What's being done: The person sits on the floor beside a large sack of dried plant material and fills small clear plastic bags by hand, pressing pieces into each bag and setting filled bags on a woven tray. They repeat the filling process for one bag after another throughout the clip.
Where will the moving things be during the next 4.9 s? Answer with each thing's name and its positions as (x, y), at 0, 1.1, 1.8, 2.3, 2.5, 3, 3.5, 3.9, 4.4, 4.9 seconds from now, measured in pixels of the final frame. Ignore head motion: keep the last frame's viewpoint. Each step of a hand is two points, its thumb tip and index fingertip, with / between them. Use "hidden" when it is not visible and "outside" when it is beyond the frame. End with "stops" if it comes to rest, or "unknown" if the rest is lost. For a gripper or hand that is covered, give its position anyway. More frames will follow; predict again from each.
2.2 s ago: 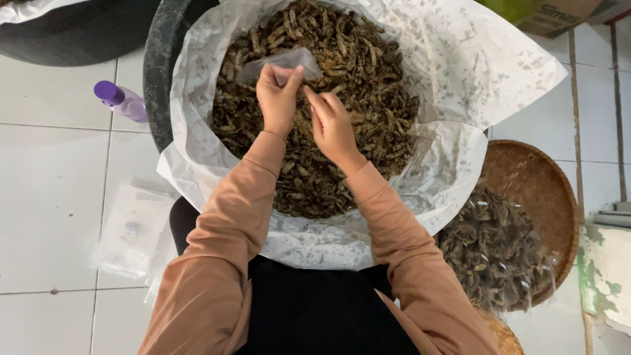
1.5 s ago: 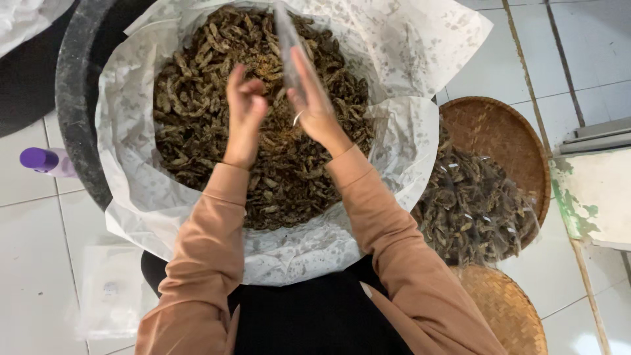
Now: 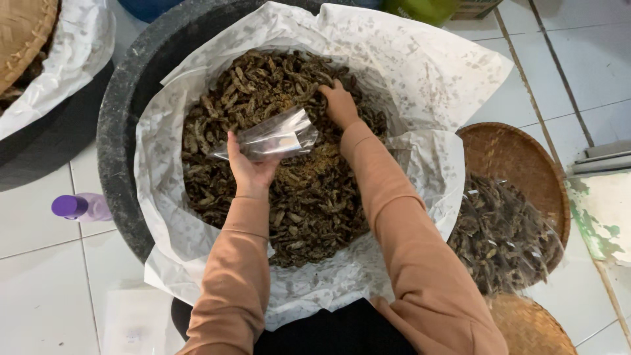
small clear plastic bag: (270, 137) (258, 118) (268, 123) (274, 126) (275, 122) (265, 124) (255, 117) (254, 107) (233, 120) (241, 122)
handful of dried brown pieces: hidden (342, 102) (332, 105) (321, 106) (294, 112) (270, 124) (253, 127) (245, 116) (227, 120) (233, 121)
left hand: (229, 135)/(250, 133) (215, 130)/(244, 122) (220, 142)/(248, 125) (225, 141)/(262, 114) (227, 139)/(264, 116) (216, 137)/(258, 108) (222, 108)/(244, 100) (239, 111)/(250, 103) (209, 119)/(221, 108) (214, 122)/(225, 113)
right hand: (332, 102)/(317, 82) (358, 101)/(337, 89) (335, 124)/(318, 105) (326, 111)/(315, 87) (297, 109)/(295, 84) (290, 115)/(293, 111) (298, 154)/(291, 149) (288, 125)/(281, 116) (312, 71)/(300, 69) (298, 113)/(305, 90)

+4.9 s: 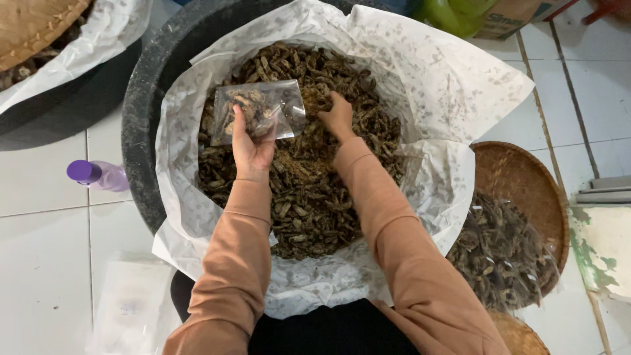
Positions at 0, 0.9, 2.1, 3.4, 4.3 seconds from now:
small clear plastic bag: (259, 112) (261, 109) (265, 105) (280, 102) (282, 107)
handful of dried brown pieces: (251, 110) (252, 109) (255, 104) (270, 99) (273, 104)
small bunch of dried brown pieces: hidden (328, 92) (305, 116) (317, 114) (319, 113)
left hand: (234, 109)/(245, 101) (230, 114)/(247, 101) (235, 111)/(253, 96) (261, 105)/(277, 98) (259, 103)/(281, 95)
right hand: (315, 110)/(325, 89) (337, 110)/(338, 101) (309, 138)/(322, 138) (330, 120)/(342, 87) (336, 115)/(342, 118)

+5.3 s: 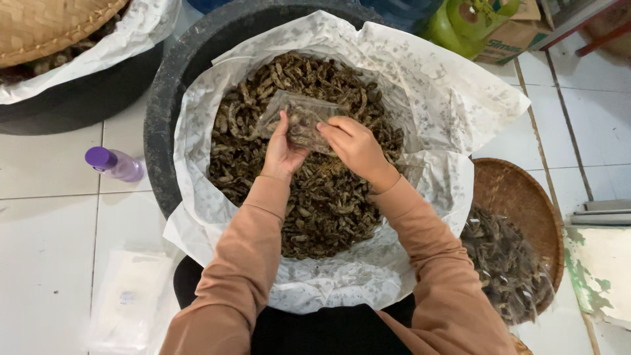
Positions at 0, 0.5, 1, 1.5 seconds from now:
small clear plastic bag: (299, 120) (294, 112) (284, 109) (293, 105)
handful of dried brown pieces: (291, 120) (286, 111) (276, 110) (282, 105)
small bunch of dried brown pieces: (314, 127) (311, 122) (301, 118) (310, 120)
left hand: (281, 110)/(301, 110) (271, 107)/(291, 101) (269, 108)/(286, 102) (294, 112)/(300, 110)

